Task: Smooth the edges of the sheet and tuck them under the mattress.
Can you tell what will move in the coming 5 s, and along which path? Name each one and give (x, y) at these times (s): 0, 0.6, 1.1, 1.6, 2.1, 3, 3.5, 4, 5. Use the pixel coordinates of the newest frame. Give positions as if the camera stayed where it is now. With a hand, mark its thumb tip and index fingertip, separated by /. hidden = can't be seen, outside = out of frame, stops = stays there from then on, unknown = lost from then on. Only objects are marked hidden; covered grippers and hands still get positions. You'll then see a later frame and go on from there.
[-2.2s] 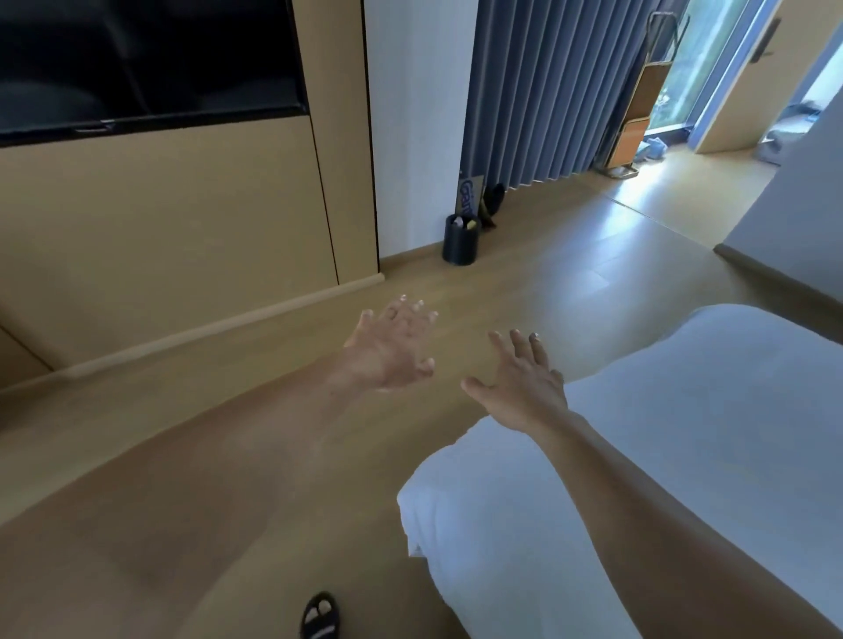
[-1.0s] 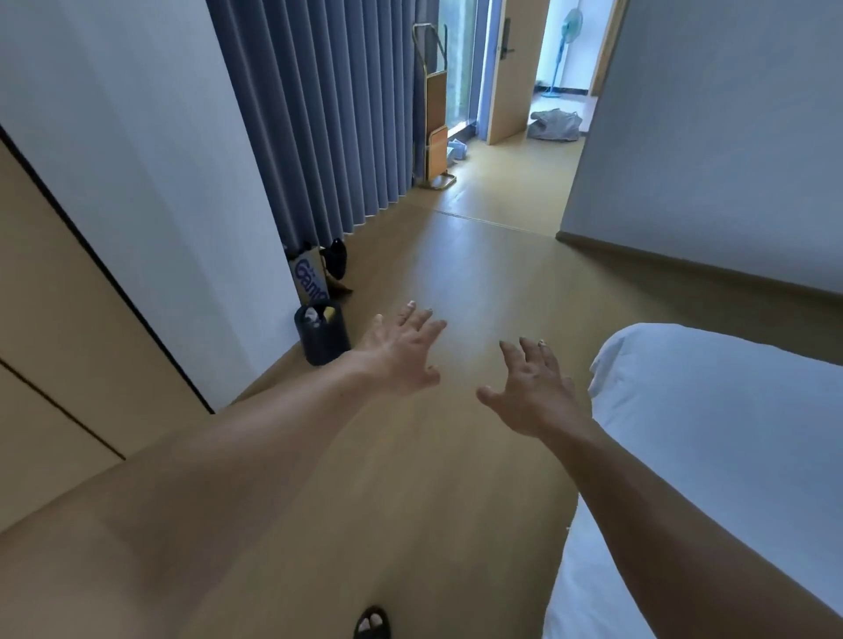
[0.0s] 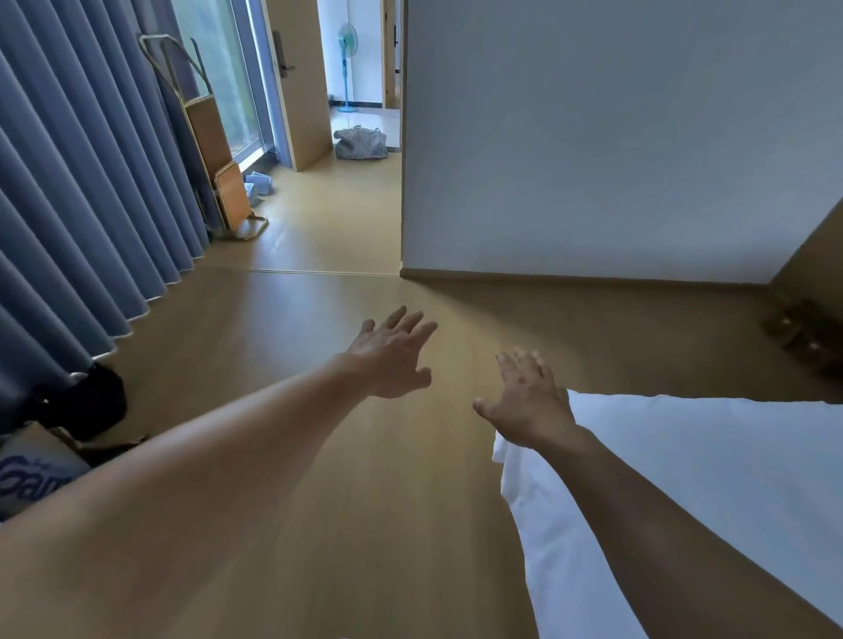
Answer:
white duvet sheet: (738, 487) (738, 487) (738, 487) (738, 487) (738, 487) (738, 487) (738, 487) outside outside
left hand: (431, 368)/(433, 317) (503, 235)/(515, 207) (570, 218)/(581, 203) (638, 211)/(648, 209) (799, 229)/(826, 224) outside outside outside outside
right hand: (477, 396)/(502, 348) (520, 255)/(549, 234) (586, 226)/(612, 214) (653, 221)/(682, 219) (819, 235)/outside outside outside outside outside

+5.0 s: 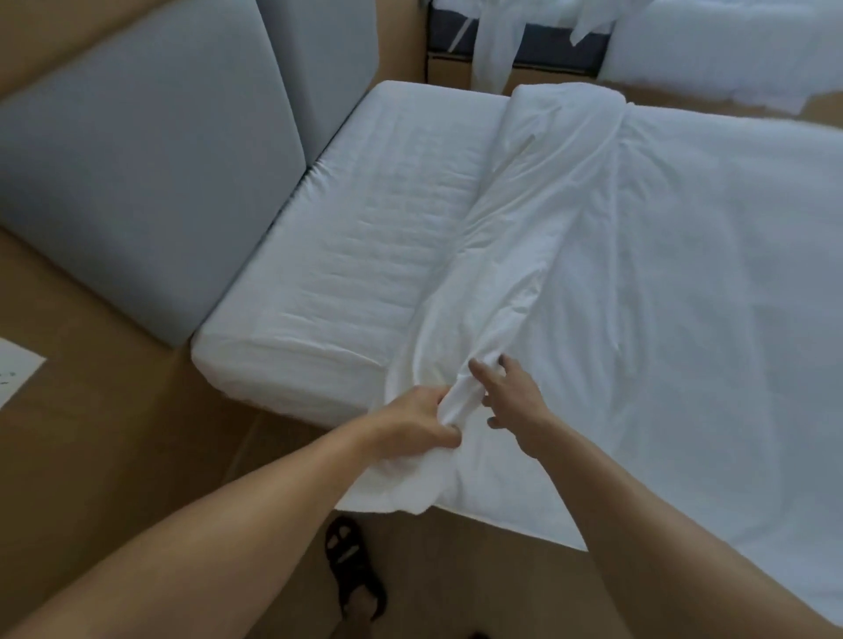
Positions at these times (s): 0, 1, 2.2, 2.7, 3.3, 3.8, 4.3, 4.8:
white duvet sheet: (619, 303) (623, 355) (589, 418) (592, 418) (595, 403) (619, 361) (609, 302) (608, 268)
left hand: (463, 437)/(471, 419) (449, 508)/(412, 471) unknown
right hand: (471, 359)/(486, 359) (563, 547)/(586, 544) (594, 609)/(590, 631) (592, 550)/(615, 544) (617, 506)/(606, 519) (633, 463)/(625, 480) (642, 349)/(626, 369) (631, 283)/(623, 307)

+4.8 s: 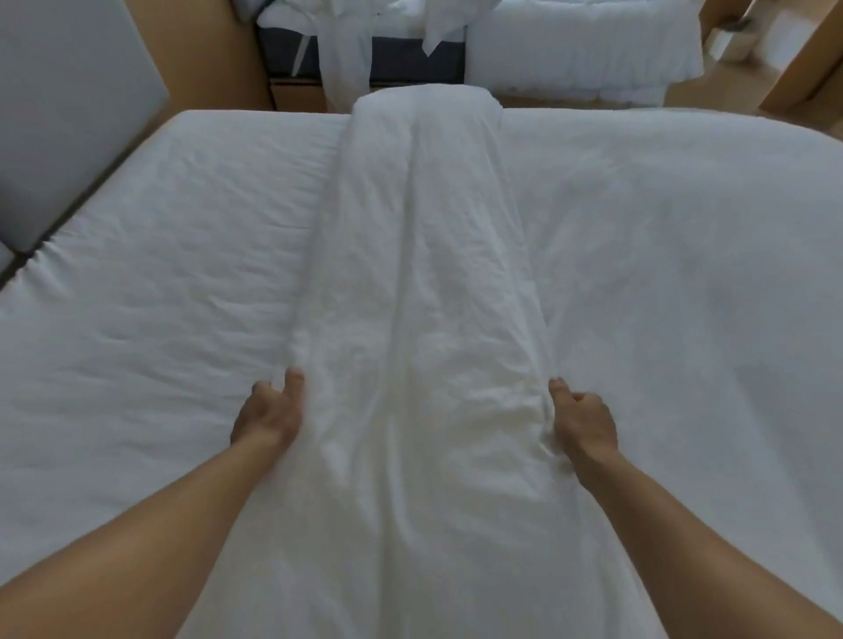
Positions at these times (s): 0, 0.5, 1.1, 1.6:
white duvet sheet: (514, 356) (506, 331) (538, 456) (550, 562)
left hand: (295, 362)/(277, 395) (280, 371)/(260, 388) outside outside
right hand: (554, 376)/(552, 417) (553, 381)/(571, 400) outside outside

